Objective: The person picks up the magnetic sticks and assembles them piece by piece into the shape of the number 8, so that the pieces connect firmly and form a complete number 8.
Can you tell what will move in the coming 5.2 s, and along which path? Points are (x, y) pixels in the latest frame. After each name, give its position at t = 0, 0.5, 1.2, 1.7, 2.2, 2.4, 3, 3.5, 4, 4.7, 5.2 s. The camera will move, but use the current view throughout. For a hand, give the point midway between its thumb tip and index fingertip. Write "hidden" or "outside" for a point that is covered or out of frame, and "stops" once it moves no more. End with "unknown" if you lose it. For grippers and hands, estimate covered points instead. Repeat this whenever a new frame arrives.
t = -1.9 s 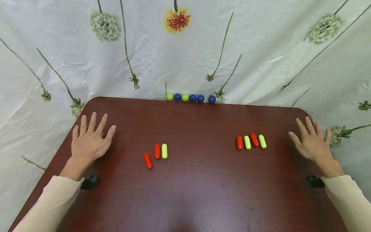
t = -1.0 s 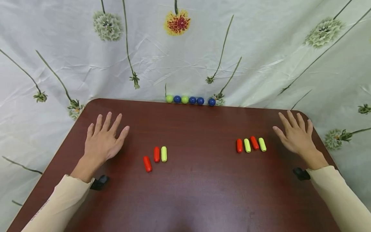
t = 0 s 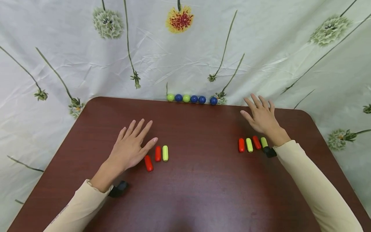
blue magnetic ball: (214, 101) (214, 101) (214, 101) (213, 101) (215, 104) (215, 104) (215, 107) (214, 117) (217, 133) (216, 140) (215, 141)
left hand: (146, 130) (159, 137) (162, 144) (162, 150) (161, 153) (161, 154) (160, 153) (159, 152) (160, 151) (161, 151) (162, 149)
right hand: (235, 105) (221, 102) (207, 102) (204, 101) (204, 104) (204, 105) (203, 108) (202, 119) (206, 135) (205, 141) (205, 142)

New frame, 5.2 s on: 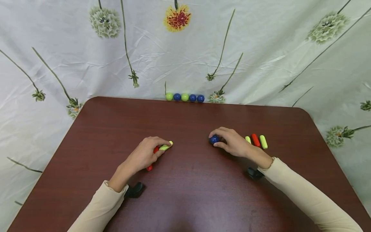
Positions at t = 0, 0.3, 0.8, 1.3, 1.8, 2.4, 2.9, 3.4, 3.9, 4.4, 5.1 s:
yellow magnetic stick: (166, 146) (167, 146) (169, 143) (180, 141) (190, 141) (196, 141) (200, 141) stops
left hand: (161, 148) (161, 147) (164, 145) (174, 143) (182, 144) (189, 142) (192, 141) (194, 140) (193, 139) (189, 134) (166, 108)

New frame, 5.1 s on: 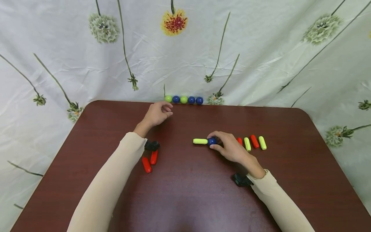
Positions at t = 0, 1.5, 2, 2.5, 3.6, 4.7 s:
green magnetic ball: (168, 99) (168, 99) (168, 99) (169, 99) (165, 102) (183, 129)
left hand: (165, 111) (162, 98) (161, 98) (162, 98) (159, 101) (179, 130)

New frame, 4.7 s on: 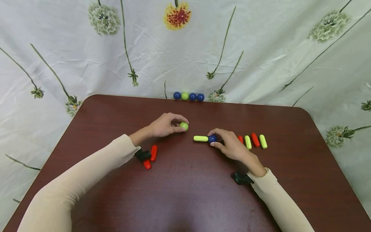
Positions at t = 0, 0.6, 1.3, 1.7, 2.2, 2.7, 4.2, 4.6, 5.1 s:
green magnetic ball: (184, 126) (188, 135) (190, 138) stops
left hand: (179, 127) (184, 135) (185, 138) (185, 138) (180, 136) (168, 140) (149, 158) stops

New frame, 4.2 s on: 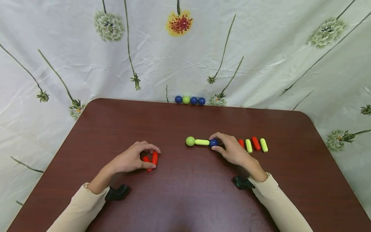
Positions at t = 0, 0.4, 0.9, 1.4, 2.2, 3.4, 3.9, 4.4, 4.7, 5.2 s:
red magnetic stick: (155, 158) (156, 158) (159, 159) (161, 158) (164, 157) (181, 156) (187, 155) stops
red magnetic stick: (147, 164) (148, 164) (150, 164) (150, 167) (150, 174) stops
left hand: (151, 160) (152, 160) (153, 161) (157, 161) (160, 161) (176, 161) (183, 158) (185, 157) stops

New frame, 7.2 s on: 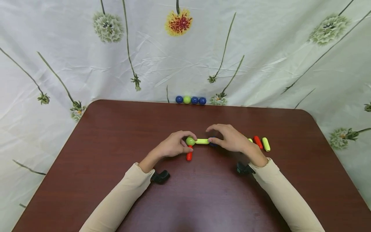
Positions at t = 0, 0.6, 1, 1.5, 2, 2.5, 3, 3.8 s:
green magnetic ball: (187, 100) (187, 100) (187, 100) (187, 100) (186, 100) (186, 100) (187, 102) (198, 110)
right hand: (199, 135) (187, 103) (180, 98) (178, 100) (178, 101) (177, 101) (178, 103) (188, 111)

